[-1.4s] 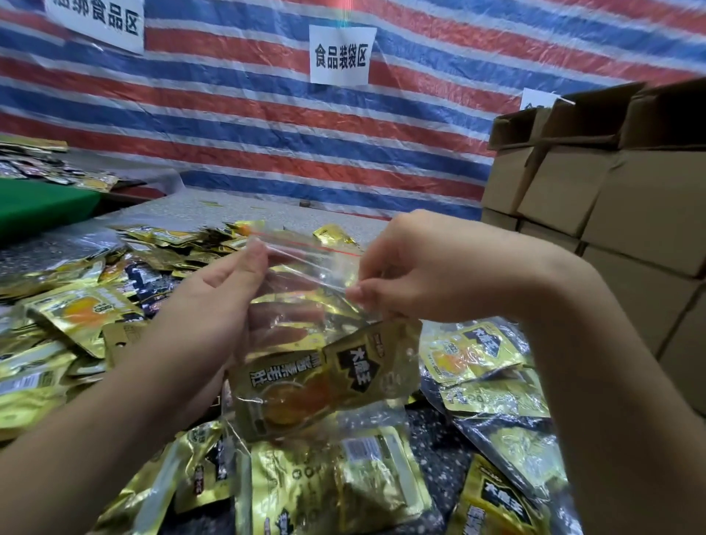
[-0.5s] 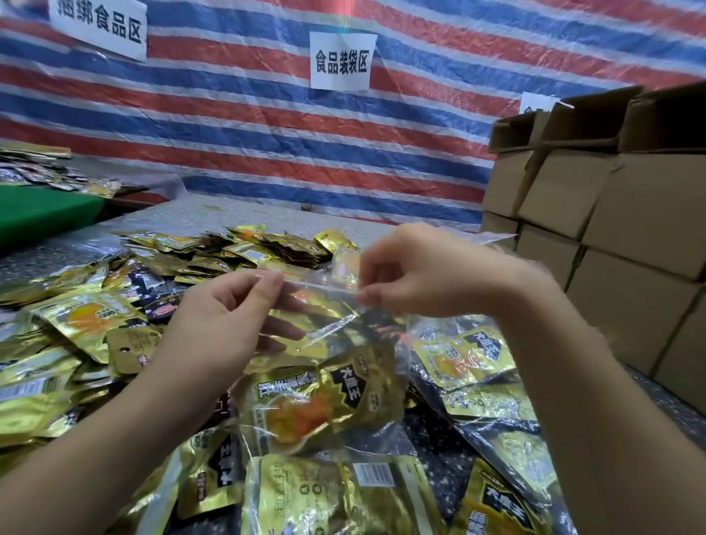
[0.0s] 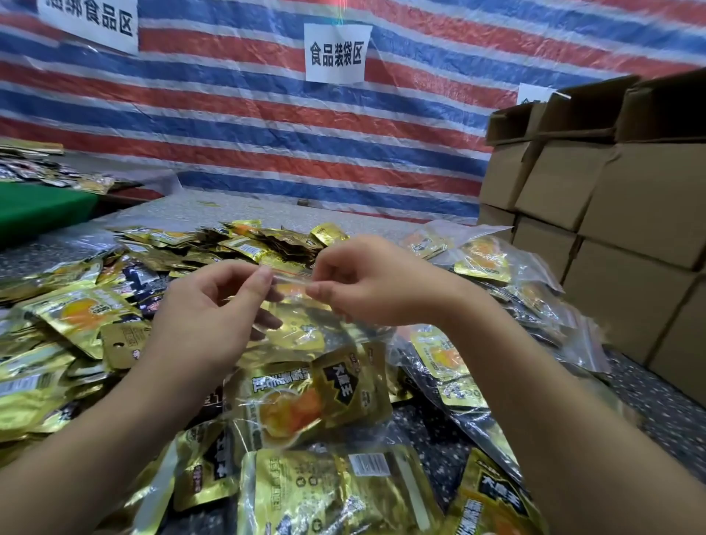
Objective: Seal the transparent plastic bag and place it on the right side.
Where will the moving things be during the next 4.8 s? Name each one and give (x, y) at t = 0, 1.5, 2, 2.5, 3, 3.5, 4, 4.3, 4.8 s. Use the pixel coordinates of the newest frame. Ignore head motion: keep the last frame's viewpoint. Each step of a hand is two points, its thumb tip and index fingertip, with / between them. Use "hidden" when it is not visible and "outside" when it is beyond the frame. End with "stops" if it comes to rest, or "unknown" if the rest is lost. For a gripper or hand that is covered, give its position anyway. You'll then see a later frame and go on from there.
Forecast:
clear zip bag filled with gold packets: (322, 406) (324, 412) (328, 420) (321, 422) (321, 416) (324, 404) (331, 392) (346, 391) (294, 300)
left hand: (265, 267)/(283, 276) (270, 273)/(284, 292) (276, 279)/(293, 298) (269, 277)/(283, 296) (259, 264)/(280, 290) (236, 254)/(255, 275) (246, 249)/(285, 285) (326, 344)/(333, 349) (281, 303)/(287, 300)
right hand: (306, 285)/(319, 299) (279, 284)/(288, 294) (285, 290)/(292, 301) (283, 289)/(299, 298) (316, 290)/(327, 300) (369, 279)/(394, 292) (377, 251)/(386, 268) (380, 245)/(386, 264) (343, 290)/(345, 317)

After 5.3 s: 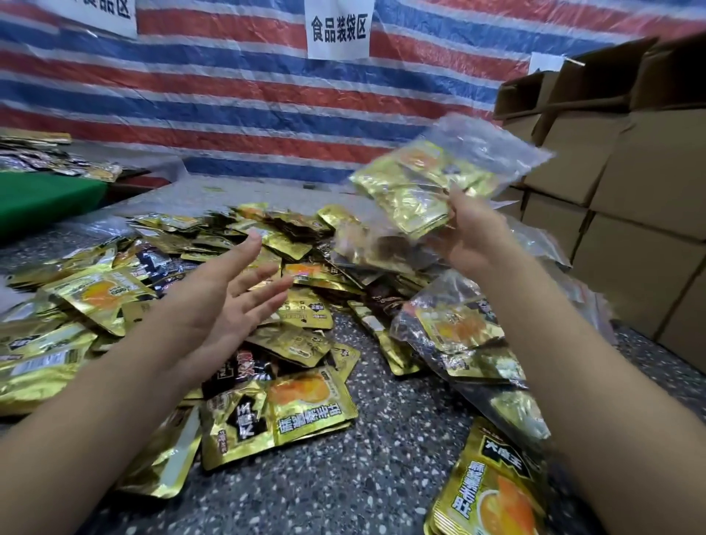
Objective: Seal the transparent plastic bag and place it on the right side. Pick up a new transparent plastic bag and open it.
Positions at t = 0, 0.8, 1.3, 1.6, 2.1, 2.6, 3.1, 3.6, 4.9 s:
clear zip bag filled with gold packets: (447, 176) (437, 223) stops
clear zip bag with red seal: hidden hidden hidden hidden hidden hidden hidden (76, 239) (392, 273)
left hand: (260, 235)/(267, 250) (254, 239)/(265, 291) (286, 264)/(292, 321) (282, 275)/(281, 266) (3, 284)/outside outside outside (33, 231)/(39, 225) (371, 316)/(379, 310)
right hand: (441, 187)/(422, 200) (422, 221)/(426, 235) (414, 290)/(440, 322) (382, 298)/(416, 339) (362, 316)/(396, 357) (358, 320)/(396, 358) (357, 321)/(393, 360) (356, 319)/(393, 358) (403, 272)/(381, 288)

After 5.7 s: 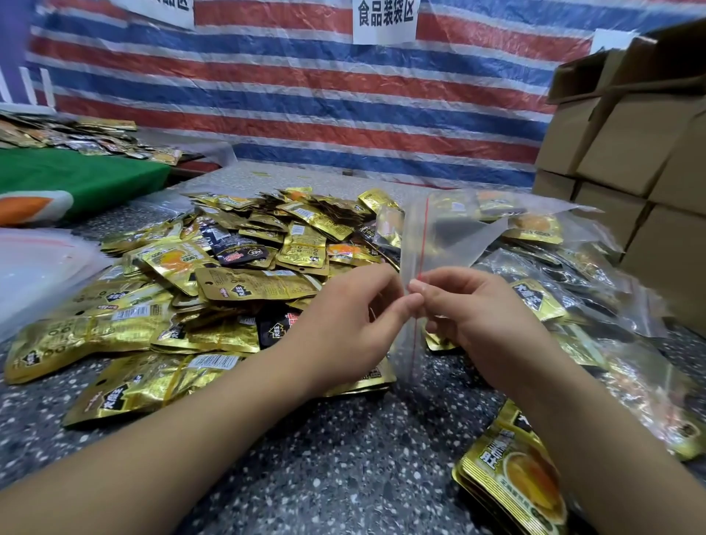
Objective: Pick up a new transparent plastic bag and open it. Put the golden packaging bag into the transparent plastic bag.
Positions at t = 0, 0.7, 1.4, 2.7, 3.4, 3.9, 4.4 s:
clear zip bag with red seal: (432, 270) (431, 280) (431, 293) (432, 327) (400, 336) (413, 337) (431, 333)
gold snack packet bundle with black logo: (353, 255) (353, 255) (353, 255) (353, 255) (337, 253) (336, 252) (365, 249)
left hand: (419, 296)/(401, 310) (423, 322)/(387, 332) (380, 272)/(388, 260) (391, 275)/(349, 316) (384, 288)/(348, 322) (385, 291)/(345, 322) (388, 293)/(352, 327)
right hand: (406, 286)/(402, 292) (403, 306)/(394, 311) (462, 272)/(479, 294) (454, 199)/(446, 220) (356, 266)/(345, 251) (350, 252)/(355, 253) (375, 250)/(372, 245)

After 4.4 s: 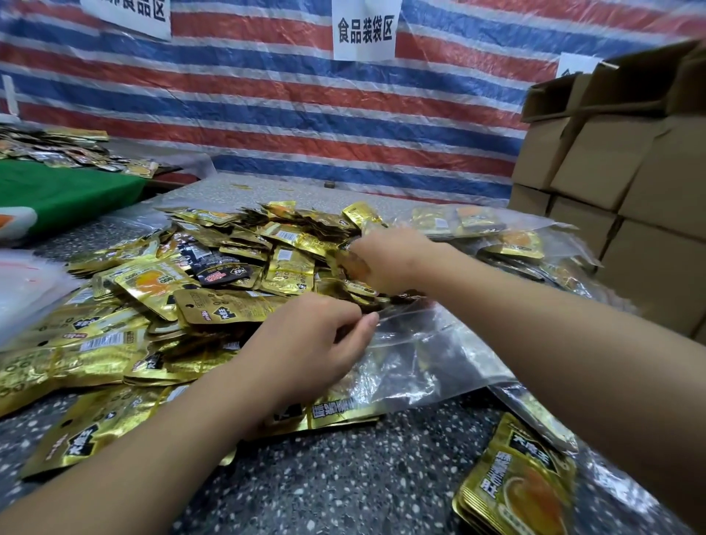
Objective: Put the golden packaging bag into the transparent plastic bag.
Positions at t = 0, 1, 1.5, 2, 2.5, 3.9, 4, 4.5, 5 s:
clear zip bag with red seal: (425, 355) (427, 339) (422, 347) (430, 351) (427, 353) (401, 301) (402, 305) (410, 345) (396, 364)
gold snack packet bundle with black logo: (353, 267) (415, 234) (420, 291) (438, 305) (429, 355) (400, 357) (400, 360) (396, 376) (379, 392)
left hand: (379, 315)/(343, 351) (371, 286)/(339, 322) (371, 282)/(350, 309) (372, 301)/(369, 317) (366, 281)/(375, 281) (355, 238)/(383, 262) (359, 237)/(380, 258) (358, 286)/(367, 319) (353, 292)/(351, 331)
right hand: (362, 267)/(359, 262) (422, 221)/(404, 198) (412, 279)/(390, 265) (416, 294)/(403, 286) (405, 350)/(408, 343) (401, 239)/(393, 240) (400, 242)/(392, 247) (360, 240)/(375, 276) (333, 273)/(284, 250)

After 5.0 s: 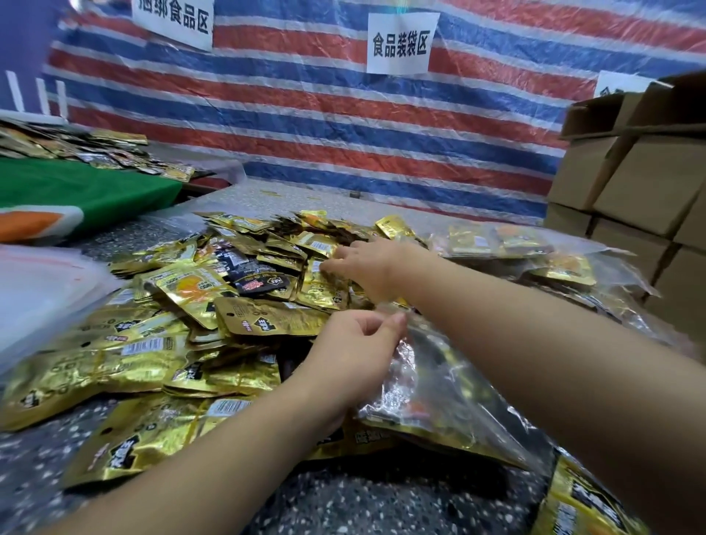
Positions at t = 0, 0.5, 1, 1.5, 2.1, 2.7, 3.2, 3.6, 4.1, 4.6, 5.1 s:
clear zip bag with red seal: (441, 392) (448, 393) (448, 399) (455, 398) (461, 368) (453, 378) (454, 378) (450, 376) (449, 381) (458, 380) (452, 379)
gold snack packet bundle with black logo: (430, 425) (438, 427) (435, 428) (436, 431) (443, 414) (441, 420) (443, 423) (443, 421) (440, 421) (435, 423) (428, 419)
gold snack packet bundle with red lettering: (321, 286) (329, 293) (321, 292) (465, 204) (529, 226) (535, 247) (543, 225) (563, 229) (522, 272) (503, 266) (520, 279)
left hand: (398, 311)/(392, 352) (404, 310)/(402, 354) (408, 312)/(410, 350) (415, 309)/(419, 347) (420, 293)/(426, 319) (422, 298)/(421, 315) (428, 307)/(426, 322) (416, 299)/(419, 321) (420, 296)/(425, 321) (414, 289)/(423, 330) (406, 284)/(412, 318)
right hand: (367, 287)/(319, 261) (347, 284)/(304, 271) (343, 301)/(330, 284) (464, 197)/(448, 199) (514, 212)/(493, 208) (504, 230)/(480, 217) (502, 213)/(490, 191) (509, 216)/(498, 188) (480, 250)/(458, 236) (459, 233)/(445, 225) (466, 263)/(446, 260)

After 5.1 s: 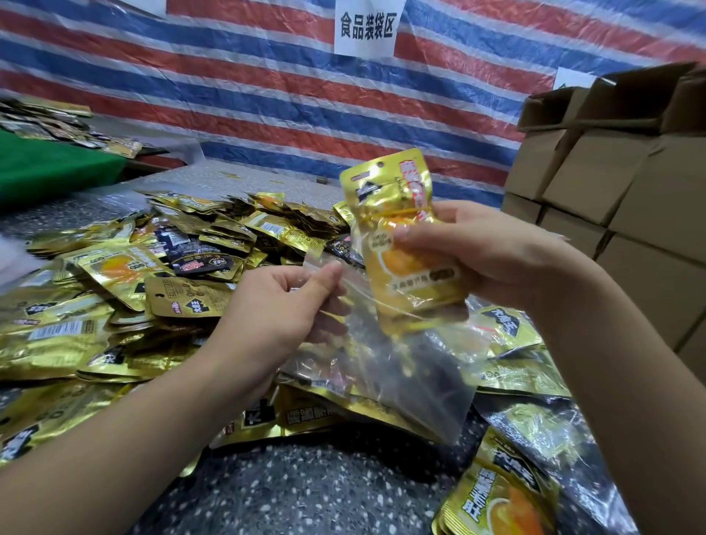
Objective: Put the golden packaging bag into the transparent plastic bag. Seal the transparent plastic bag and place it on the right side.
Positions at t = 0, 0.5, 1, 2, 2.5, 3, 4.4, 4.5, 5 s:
clear zip bag with red seal: (384, 355) (377, 351) (382, 350) (379, 356) (375, 358) (376, 357) (382, 370) (384, 370) (384, 334)
gold snack packet bundle with black logo: (359, 395) (362, 397) (360, 396) (362, 403) (360, 403) (357, 401) (346, 404) (346, 403) (368, 376)
gold snack packet bundle with red lettering: (404, 240) (421, 220) (423, 218) (421, 218) (413, 214) (392, 239) (412, 338) (415, 343) (396, 318)
left hand: (341, 262)/(347, 296) (354, 273)/(340, 293) (356, 276)/(357, 284) (358, 272)/(368, 289) (353, 270)/(368, 292) (347, 260)/(364, 286) (345, 254)/(369, 292) (348, 258)/(372, 295) (347, 233)/(367, 269)
right hand: (395, 239)/(380, 237) (422, 202)/(385, 217) (426, 203)/(395, 208) (426, 204)/(393, 211) (416, 206)/(389, 199) (397, 233)/(367, 222) (399, 323)/(416, 335) (401, 329)/(419, 342) (377, 308)/(410, 296)

